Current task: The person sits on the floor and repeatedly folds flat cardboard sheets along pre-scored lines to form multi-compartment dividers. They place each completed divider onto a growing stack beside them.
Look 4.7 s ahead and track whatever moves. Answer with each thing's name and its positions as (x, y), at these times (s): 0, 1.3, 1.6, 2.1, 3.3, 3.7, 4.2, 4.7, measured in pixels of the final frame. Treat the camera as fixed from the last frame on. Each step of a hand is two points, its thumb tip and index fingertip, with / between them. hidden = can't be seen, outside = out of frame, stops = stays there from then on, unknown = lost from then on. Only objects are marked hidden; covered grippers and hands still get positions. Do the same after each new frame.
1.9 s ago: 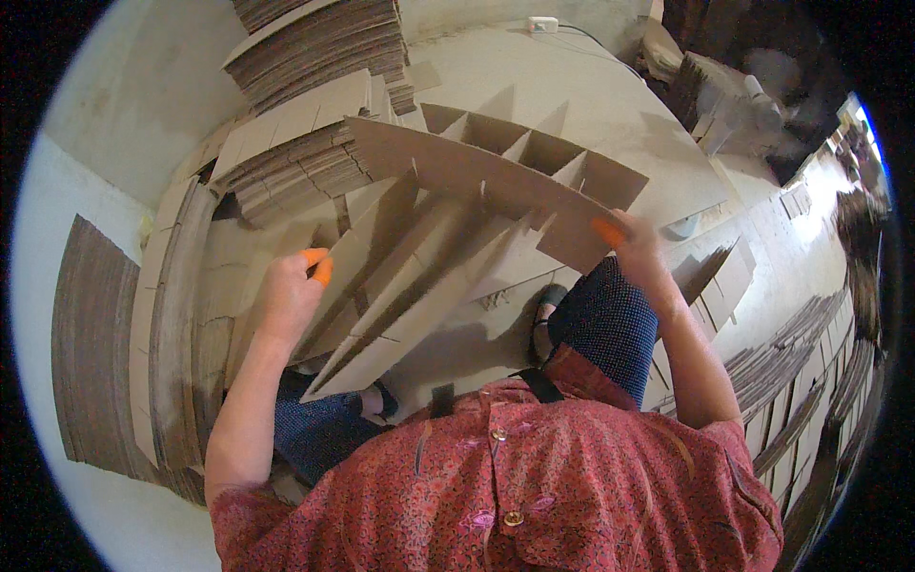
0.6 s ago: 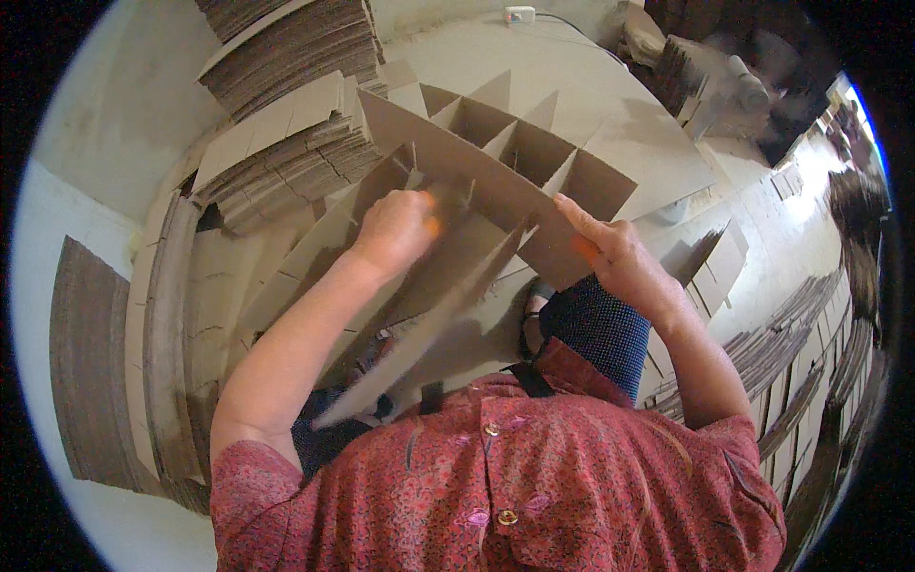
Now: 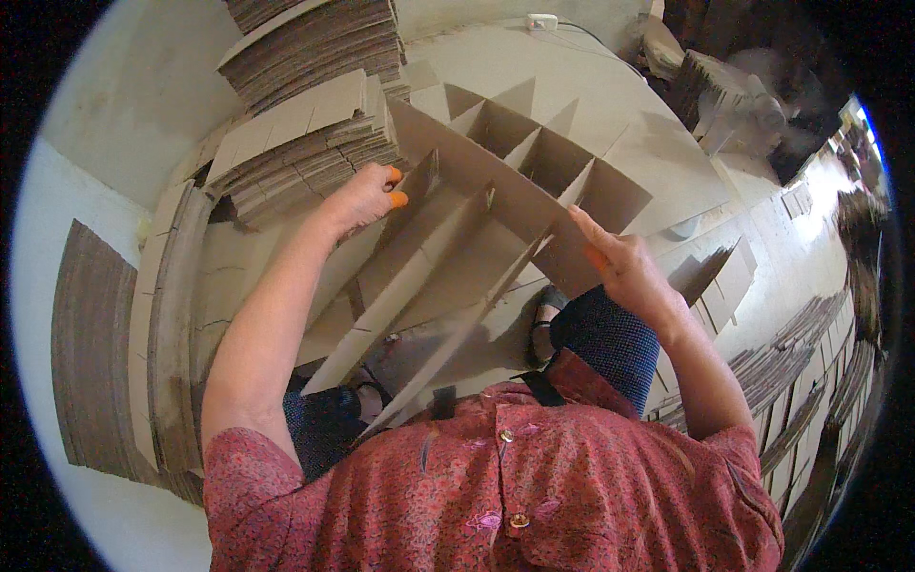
cardboard grid divider: (465, 222) (433, 281) (433, 281) (433, 281) (456, 189) (452, 185) (441, 170) (432, 162)
short slotted cardboard strip: (289, 122) (426, 146) (444, 170) (450, 207) (432, 210) (442, 205) (467, 178) hidden
left hand: (403, 201)/(404, 189) (458, 217)/(461, 177) (329, 144)/(318, 131) (331, 185)/(329, 181) (344, 225)/(337, 219) (358, 209)/(351, 209) (334, 142)/(316, 121) (314, 128)/(319, 123)
right hand: (591, 253)/(574, 206) (559, 149)/(543, 150) (589, 197)/(578, 183) (567, 242)/(567, 242) (556, 265)/(537, 216) (573, 263)/(542, 220) (571, 234)/(545, 197) (570, 210)/(562, 171)

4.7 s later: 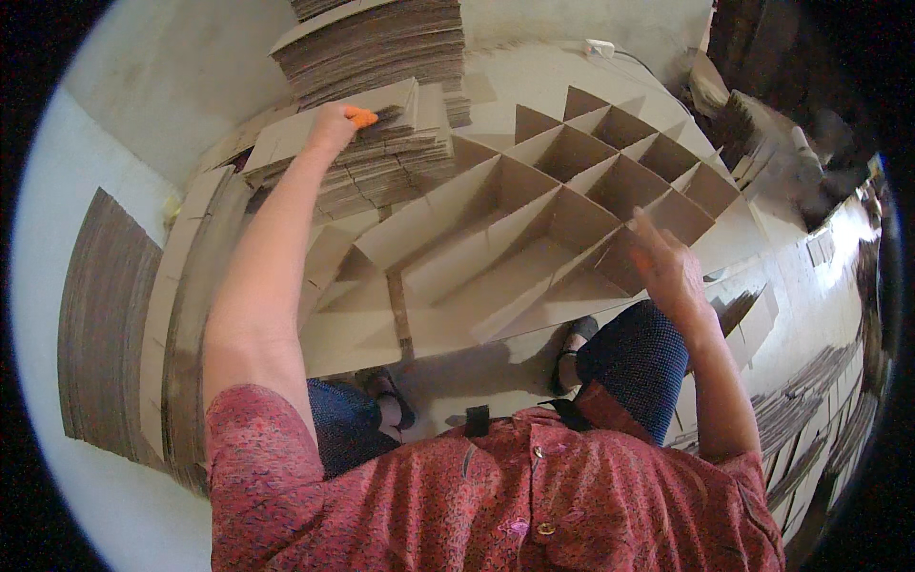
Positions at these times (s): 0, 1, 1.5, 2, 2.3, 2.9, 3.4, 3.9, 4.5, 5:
cardboard grid divider: (558, 197) (558, 197) (549, 223) (587, 230) (659, 269) (821, 330) (736, 337) (737, 351) stops
short slotted cardboard strip: (343, 114) (475, 226) (481, 279) hidden hidden hidden hidden hidden hidden hidden
short slotted cardboard strip: hidden (339, 119) (339, 119) (339, 119) (339, 119) (339, 119) (339, 119) (331, 113) (488, 250) (433, 229)
long slotted cardboard strip: hidden hidden hidden hidden hidden hidden hidden hidden (270, 337) (288, 325)
left hand: (364, 121)/(369, 116) (372, 152)/(373, 146) (393, 212)/(388, 204) (440, 230)/(485, 234) (557, 302)/(572, 283) (474, 295)/(476, 277) (384, 140)/(373, 108) (355, 115)/(355, 108) (338, 312)/(319, 296) (303, 293)/(291, 297)
right hand: (640, 251)/(638, 210) (633, 279)/(626, 265) (585, 310)/(583, 293) (589, 275)/(612, 239) (623, 301)/(625, 261) (767, 358)/(788, 339) (689, 361)/(703, 362) (708, 308)/(723, 298) (574, 306)/(568, 304) (553, 329)/(546, 317)

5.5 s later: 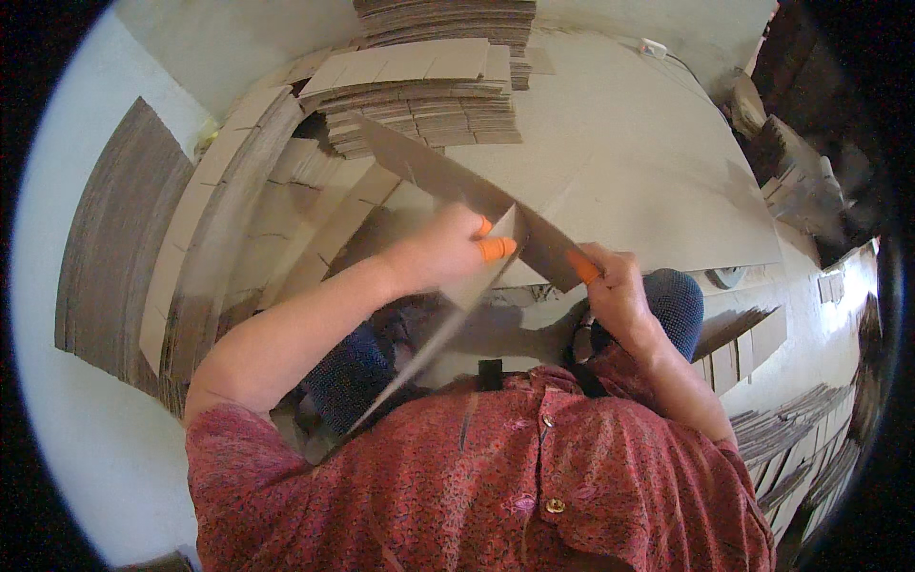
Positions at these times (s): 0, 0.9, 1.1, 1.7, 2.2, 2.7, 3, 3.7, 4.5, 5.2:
cardboard grid divider: hidden hidden hidden hidden hidden hidden hidden (555, 221) (582, 210) (582, 210)
short slotted cardboard strip: (472, 193) (462, 173) (470, 171) (511, 210) (500, 196) (475, 163) (508, 169) (610, 167) hidden hidden
long slotted cardboard strip: (457, 307) (471, 334) (472, 333) (486, 347) (483, 353) (483, 340) (509, 328) (537, 295) hidden hidden
long slotted cardboard strip: (336, 236) (316, 258) (379, 324) (436, 304) (451, 302) (444, 294) (490, 266) (529, 245) hidden hidden
long slotted cardboard strip: hidden hidden hidden (311, 247) (334, 227) (358, 247) (382, 273) (507, 197) hidden hidden
short slotted cardboard strip: (397, 63) (397, 63) (397, 63) (397, 63) (397, 63) (397, 63) (397, 63) (397, 63) (623, 103) (619, 142)
left hand: (510, 251)/(481, 262) (353, 202)/(339, 209) (442, 224)/(428, 225) (451, 219)/(439, 205) (370, 226)/(357, 222) (416, 182)/(406, 181) (449, 171)/(435, 175) (460, 89)/(442, 58) (558, 184)/(561, 160) (444, 197)/(442, 186)
right hand: (572, 261)/(569, 257) (549, 241)/(531, 196) (554, 242)/(533, 193) (573, 249)/(549, 205) (581, 256)/(566, 218) (586, 261)/(567, 212) (608, 260)/(592, 207) (657, 187)/(644, 159) (725, 182)/(717, 165) (732, 235)/(727, 222)

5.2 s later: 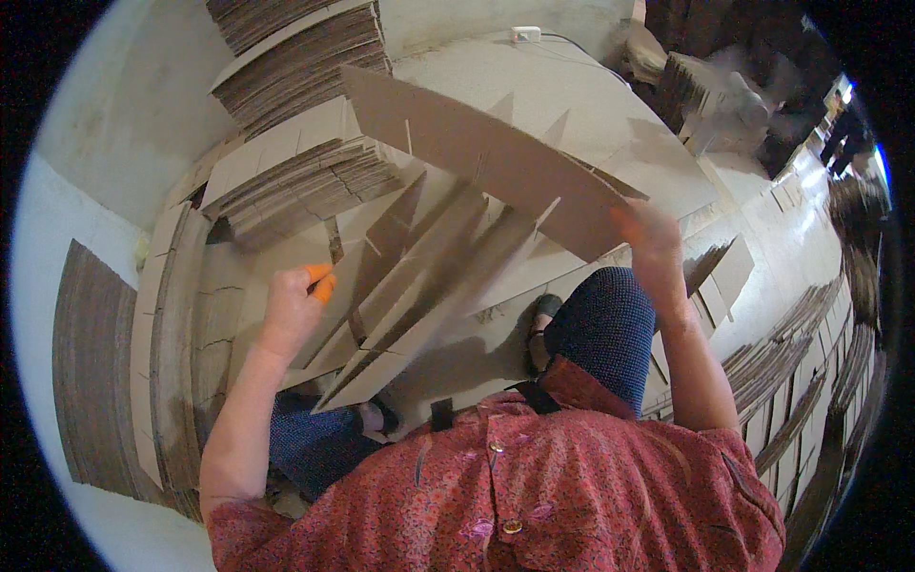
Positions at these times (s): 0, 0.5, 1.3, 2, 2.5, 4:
cardboard grid divider: (443, 250) (443, 250) (443, 250) (472, 245) (471, 241) (451, 209)
short slotted cardboard strip: (489, 157) (489, 173) (487, 191) (485, 195) (491, 195) (490, 171)
left hand: (330, 280)/(328, 269) (321, 280)/(317, 271) (351, 270)/(342, 245) (439, 244)/(424, 239) (455, 247)/(448, 234) (308, 148)/(308, 142)
right hand: (625, 214)/(616, 202) (619, 226)/(614, 212) (599, 250)/(595, 239) (598, 258)/(595, 247) (591, 247)/(574, 211) (576, 197)/(564, 169)

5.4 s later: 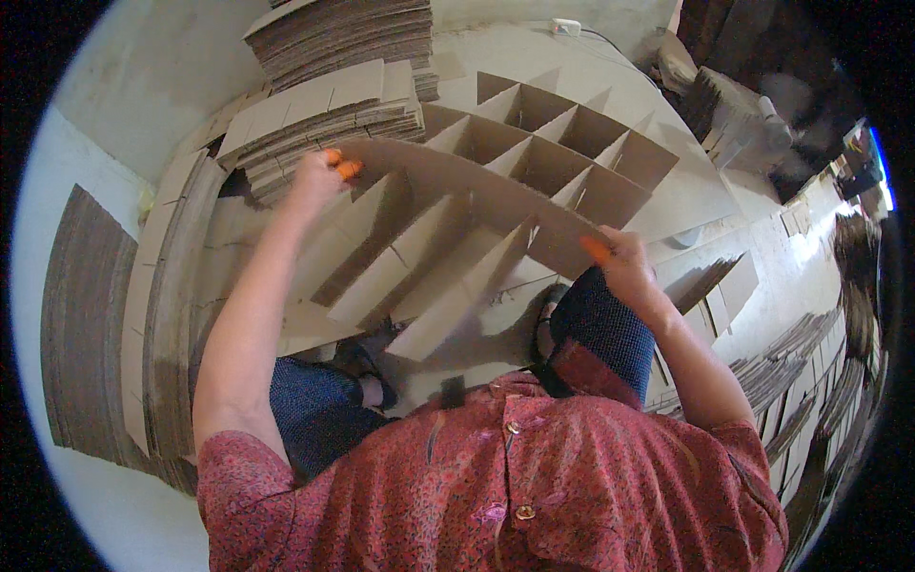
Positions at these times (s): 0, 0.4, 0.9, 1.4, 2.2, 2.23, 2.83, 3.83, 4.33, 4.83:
cardboard grid divider: (493, 179) (486, 193) (487, 177) (513, 179) (513, 179) (468, 193) (444, 201) (506, 192) (723, 247) (719, 324)
short slotted cardboard strip: (303, 103) (303, 103) (303, 118) (395, 138) (415, 222) (414, 222) (393, 228) hidden hidden hidden
left hand: (358, 170)/(356, 163) (336, 146)/(317, 124) (344, 114)/(344, 110) (414, 193)/(426, 167) (327, 191)/(325, 186) (324, 191)/(323, 185) (313, 253)/(283, 238) (429, 290)/(433, 271) (452, 333)/(458, 317) (447, 347)/(456, 334)
right hand: (583, 246)/(581, 239) (582, 242)/(579, 220) (576, 233)/(573, 215) (547, 191)/(533, 179) (515, 275)/(513, 268) (513, 275)/(513, 267) (498, 251)/(497, 190) (485, 264)/(529, 229) (715, 278)/(759, 249) (680, 341)/(693, 335)

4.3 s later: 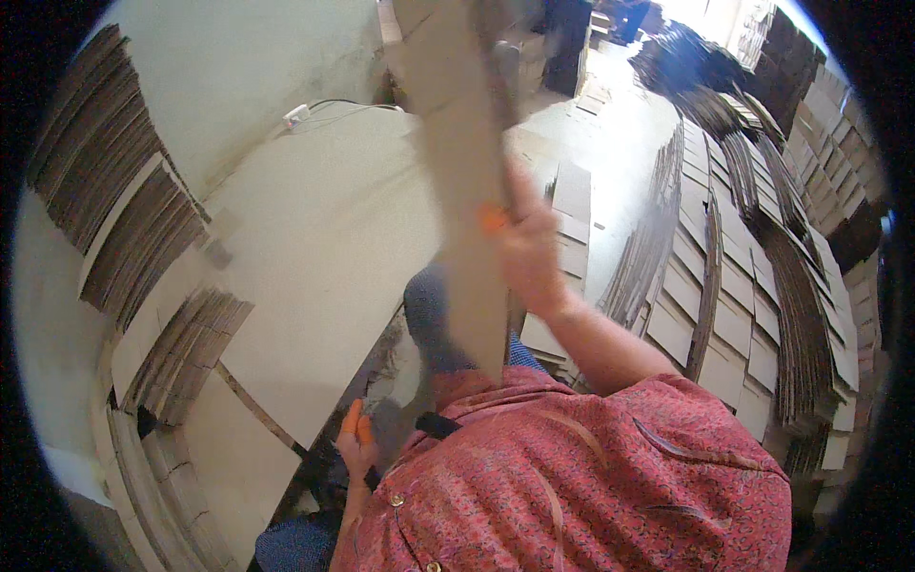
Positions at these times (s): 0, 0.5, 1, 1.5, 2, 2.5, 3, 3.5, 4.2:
cardboard grid divider: (465, 179) (575, 227) (566, 236) (557, 243) stops
short slotted cardboard strip: (157, 315) (157, 315) (157, 315) (146, 322) (164, 326) (308, 343) (313, 336) (323, 330) (327, 364)
left hand: (364, 417)/(359, 401) (374, 430)/(372, 415) (297, 404)/(290, 388) (181, 308)/(170, 299) (232, 331)/(229, 309) (230, 570)/(206, 571) outside (288, 569)/(274, 562) (397, 418)/(401, 416)
right hand: (487, 205)/(502, 149) (557, 268)/(565, 254) (543, 298)/(551, 287) (501, 266)/(505, 246) (375, 304)/(357, 297) (390, 323)/(380, 317) (391, 317)/(381, 315) (406, 320)/(400, 324) (387, 325)/(376, 338)

